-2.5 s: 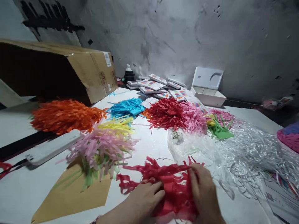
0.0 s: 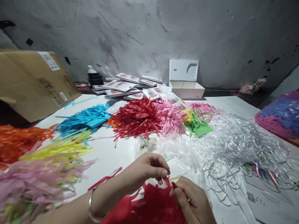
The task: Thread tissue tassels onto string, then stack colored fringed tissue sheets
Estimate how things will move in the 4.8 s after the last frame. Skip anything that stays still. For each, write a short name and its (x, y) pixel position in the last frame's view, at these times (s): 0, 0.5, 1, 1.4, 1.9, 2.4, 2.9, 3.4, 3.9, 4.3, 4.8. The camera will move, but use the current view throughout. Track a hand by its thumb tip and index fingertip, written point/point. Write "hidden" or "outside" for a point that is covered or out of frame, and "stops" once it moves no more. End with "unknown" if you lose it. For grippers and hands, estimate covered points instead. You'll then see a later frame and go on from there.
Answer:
red fringed tissue tassel: (160, 200) outside outside outside outside outside (37, 176) outside stops
red fringed tissue sheet: (119, 210) (119, 210) (119, 210) (119, 210) (119, 210) (119, 210) (119, 218) (140, 222) outside (137, 220) (142, 219)
left hand: (171, 175)/(168, 174) outside outside outside outside outside outside outside outside outside (116, 216)/outside
right hand: (173, 193)/(168, 203) outside outside outside outside outside outside outside/(156, 223) outside outside outside/(141, 216)

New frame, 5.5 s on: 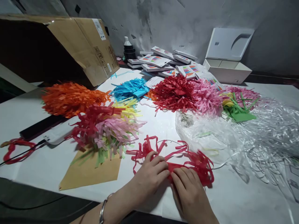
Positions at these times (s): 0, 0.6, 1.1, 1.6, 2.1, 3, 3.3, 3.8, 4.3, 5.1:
red fringed tissue sheet: (173, 168) (170, 173) (172, 172) (173, 173) (171, 175) (169, 179) (171, 181) (173, 179) (176, 195) (191, 172)
left hand: (167, 174)/(169, 177) (157, 168)/(159, 170) (165, 175)/(164, 177) (165, 173)/(164, 180) (160, 170)/(160, 175) (164, 174)/(164, 180) (164, 175)/(164, 180) (169, 176)/(167, 181) (179, 207)/(175, 208) (203, 147)/(200, 154)
right hand: (180, 183)/(172, 176) (183, 167)/(181, 172) (184, 179)/(179, 176) (192, 186)/(185, 175) (183, 176)/(180, 180) (174, 179)/(169, 184) (187, 185)/(177, 184) (181, 182)/(174, 181) (190, 205)/(178, 198) (208, 155)/(204, 164)

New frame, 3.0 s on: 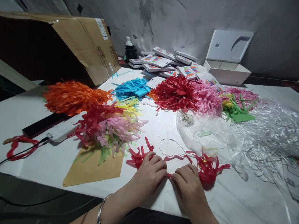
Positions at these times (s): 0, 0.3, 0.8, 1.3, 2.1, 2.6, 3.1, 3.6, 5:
red fringed tissue sheet: (170, 176) (172, 178) (173, 176) (178, 190) (192, 170) (201, 165) (201, 166) (213, 167) (150, 159)
left hand: (165, 171)/(166, 177) (166, 172)/(166, 177) (170, 174)/(168, 178) (181, 200)/(177, 202) (204, 144)/(201, 151) (203, 134)/(205, 138) (200, 130)/(202, 134) (227, 149)/(214, 146) (139, 162)/(142, 169)
right hand: (176, 175)/(171, 181) (188, 181)/(179, 180) (183, 178)/(176, 178) (192, 199)/(180, 192) (209, 152)/(205, 161) (211, 143)/(208, 149) (211, 146)/(209, 152) (223, 152)/(217, 155) (138, 163)/(146, 162)

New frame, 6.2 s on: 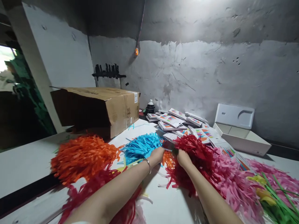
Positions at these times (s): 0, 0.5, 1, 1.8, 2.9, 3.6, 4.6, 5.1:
stack of orange fringed tissue sheets: (168, 159) (157, 134) (159, 129) outside hidden hidden hidden hidden
left hand: (168, 153)/(167, 150) (152, 121)/(155, 121) (147, 110)/(149, 116) outside unknown

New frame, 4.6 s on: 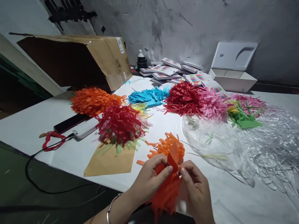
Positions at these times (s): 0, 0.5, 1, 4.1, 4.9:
stack of orange fringed tissue sheets: (168, 171) (169, 174) (168, 165) (159, 101) (159, 101)
single orange fringed tissue sheet: hidden hidden hidden (197, 150) (186, 191)
left hand: (173, 167)/(170, 172) (164, 166)/(175, 159) (159, 153)/(166, 157) (194, 143)/(203, 142) (192, 168)/(187, 172)
right hand: (182, 168)/(180, 176) (181, 172)/(177, 178) (186, 119)/(188, 115) unknown

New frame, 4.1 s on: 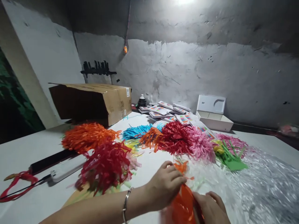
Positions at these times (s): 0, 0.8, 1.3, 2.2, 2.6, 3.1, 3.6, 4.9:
single orange fringed tissue sheet: (184, 199) outside outside outside stops
left hand: (182, 190)/(190, 188) (171, 217)/outside outside outside outside outside outside outside

